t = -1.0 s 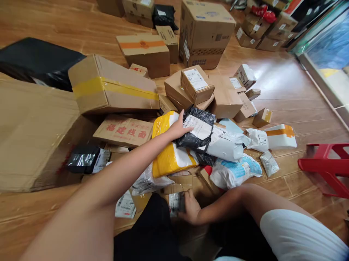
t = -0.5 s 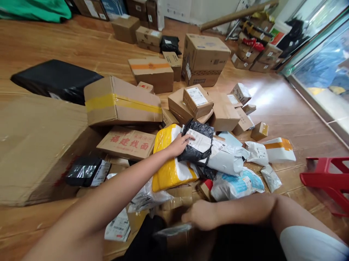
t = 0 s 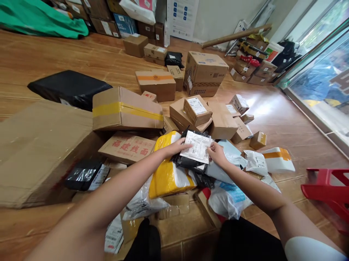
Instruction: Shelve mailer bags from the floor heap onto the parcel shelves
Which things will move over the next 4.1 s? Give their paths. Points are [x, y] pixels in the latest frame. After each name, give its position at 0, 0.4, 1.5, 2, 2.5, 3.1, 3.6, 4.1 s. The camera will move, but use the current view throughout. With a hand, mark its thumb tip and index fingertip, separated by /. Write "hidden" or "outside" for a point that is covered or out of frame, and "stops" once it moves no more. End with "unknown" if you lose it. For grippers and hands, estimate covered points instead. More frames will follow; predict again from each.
black mailer bag with white label: [191, 156] [188, 143] [182, 167] [175, 171] [181, 171] [174, 171] [181, 144] [179, 145]
small flat mailer with barcode label: [196, 146] [192, 164] [186, 160] [180, 158] [189, 163] [182, 163] [185, 151] [179, 155]
white padded mailer bag: [143, 204] [143, 204] [123, 158] [168, 185] [170, 181] [169, 140] [176, 137] [175, 136]
white mailer with red logo: [113, 236] [113, 236] [113, 236] [113, 236] [107, 234] [135, 193] [182, 171] [179, 176]
left hand: [192, 144]/[192, 142] [183, 173]/[182, 131] [112, 168]/[119, 164] unknown
right hand: [206, 149]/[208, 148] [201, 166]/[200, 136] [195, 167]/[191, 158] [184, 169]/[180, 165] [188, 172]/[184, 169] [186, 172]/[182, 164] [185, 166]/[183, 162] [187, 168]/[186, 159]

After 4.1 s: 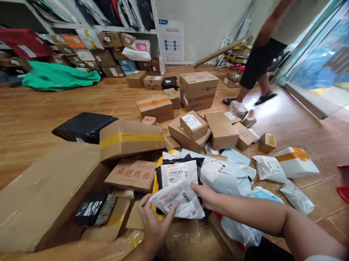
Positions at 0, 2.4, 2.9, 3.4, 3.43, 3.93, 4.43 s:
black mailer bag with white label: [177, 164] hidden [191, 165] [170, 161] [171, 161] [174, 161] [176, 159]
small flat mailer with barcode label: [179, 174] hidden [180, 170] [180, 161] [181, 161] [181, 164] [183, 158]
white padded mailer bag: [173, 155] hidden [158, 159] [158, 158] [159, 158] [160, 159] [163, 152]
white mailer with red logo: [177, 199] hidden [180, 184] [165, 174] [165, 173] [173, 176] [179, 169]
white mailer with yellow sticker: hidden hidden [227, 132] [186, 186] [186, 188] [189, 195] [189, 192]

